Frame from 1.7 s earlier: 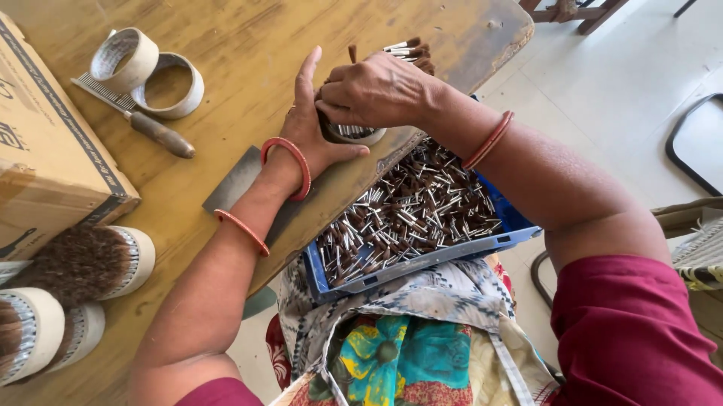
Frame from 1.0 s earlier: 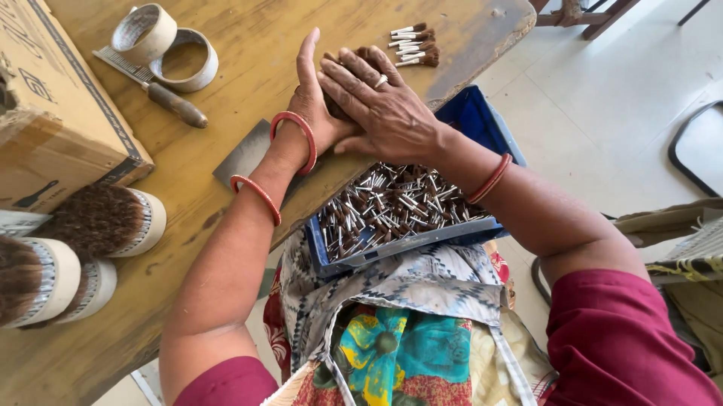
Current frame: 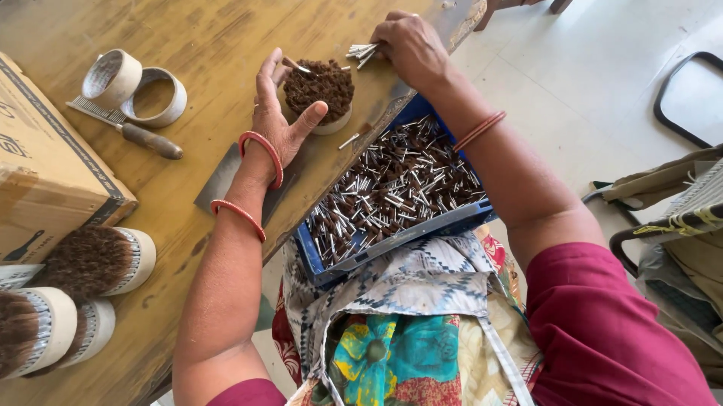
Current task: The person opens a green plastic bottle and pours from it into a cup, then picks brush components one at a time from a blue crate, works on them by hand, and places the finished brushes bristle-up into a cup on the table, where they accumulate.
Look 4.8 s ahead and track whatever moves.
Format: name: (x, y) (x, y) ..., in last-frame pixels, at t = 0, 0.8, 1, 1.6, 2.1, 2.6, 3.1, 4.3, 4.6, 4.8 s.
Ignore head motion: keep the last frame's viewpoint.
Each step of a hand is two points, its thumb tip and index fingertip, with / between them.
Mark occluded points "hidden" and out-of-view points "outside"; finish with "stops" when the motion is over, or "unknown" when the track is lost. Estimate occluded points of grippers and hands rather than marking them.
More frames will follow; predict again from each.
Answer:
small bunch of white-stemmed brushes: (367, 51) (299, 88) (306, 94) (339, 109) hidden hidden hidden hidden hidden hidden
left hand: (328, 112)/(271, 50) (299, 92)/(289, 84) (307, 95)/(307, 88) (348, 136)/(279, 42) (349, 145)/(286, 49) (349, 147)/(301, 51) (346, 127)/(346, 96) (391, 205)/(385, 191) (394, 201)/(390, 189) (387, 176)/(390, 177)
right hand: (379, 42)/(377, 42) (303, 107)/(289, 70) (320, 92)/(310, 75) (344, 111)/(332, 112) (326, 125)/(323, 126) (341, 31)/(342, 24) (469, 154)/(488, 113) (454, 170)/(473, 124) (389, 190)/(381, 174) (403, 177)/(395, 164)

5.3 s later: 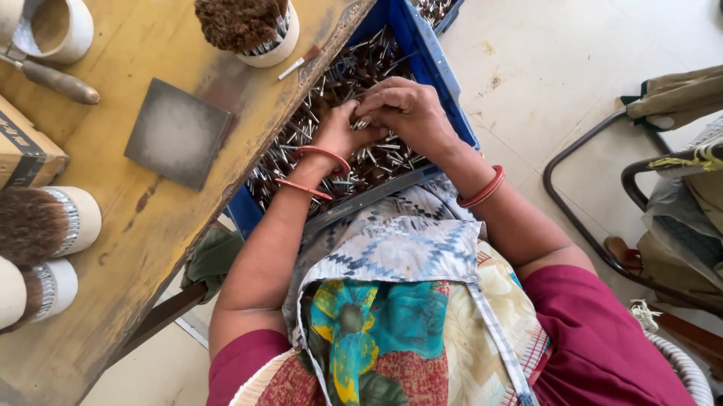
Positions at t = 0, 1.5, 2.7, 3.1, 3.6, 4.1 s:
handful of brown-bristled brush components: (361, 117) (325, 119) (331, 125) (326, 126) (347, 118) (342, 119)
left hand: (383, 135)/(370, 115) (354, 127)/(352, 119) (333, 102)/(339, 93) (315, 92)/(324, 97) (366, 131)/(355, 109) (336, 97)/(358, 103)
right hand: (371, 118)/(362, 108) (352, 135)/(334, 127) (335, 160)/(317, 105) (348, 151)/(331, 143) (349, 127)/(343, 92) (343, 150)/(343, 135)

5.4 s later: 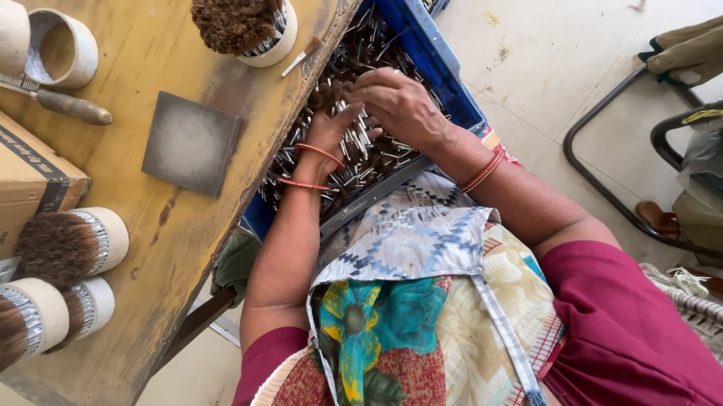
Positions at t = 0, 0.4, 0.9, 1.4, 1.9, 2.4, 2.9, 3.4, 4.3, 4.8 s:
left hand: (361, 106)/(362, 91) (334, 85)/(345, 89) (346, 89)/(359, 87) (358, 95)/(358, 95) (370, 111)/(362, 98) (353, 94)/(356, 89) (351, 97)/(354, 88) (337, 91)/(347, 87) (364, 107)/(363, 97) (359, 103)/(357, 93)
right hand: (364, 106)/(353, 96) (361, 147)/(335, 144) (347, 143)/(341, 123) (362, 116)/(362, 103) (358, 119)/(352, 102) (354, 120)/(352, 102) (366, 101)/(370, 91) (359, 122)/(353, 113) (360, 133)/(341, 120) (354, 125)/(348, 113)

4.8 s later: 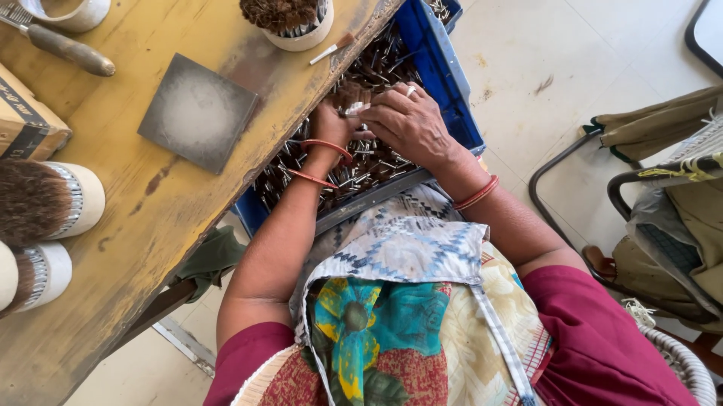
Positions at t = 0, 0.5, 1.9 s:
handful of brown-bristled brush components: (354, 101) (368, 102) (369, 105)
left hand: (366, 108)/(364, 98) (382, 122)/(368, 84) (380, 117)/(367, 79)
right hand: (366, 126)/(364, 112) (369, 111)/(369, 95) (381, 124)/(378, 87)

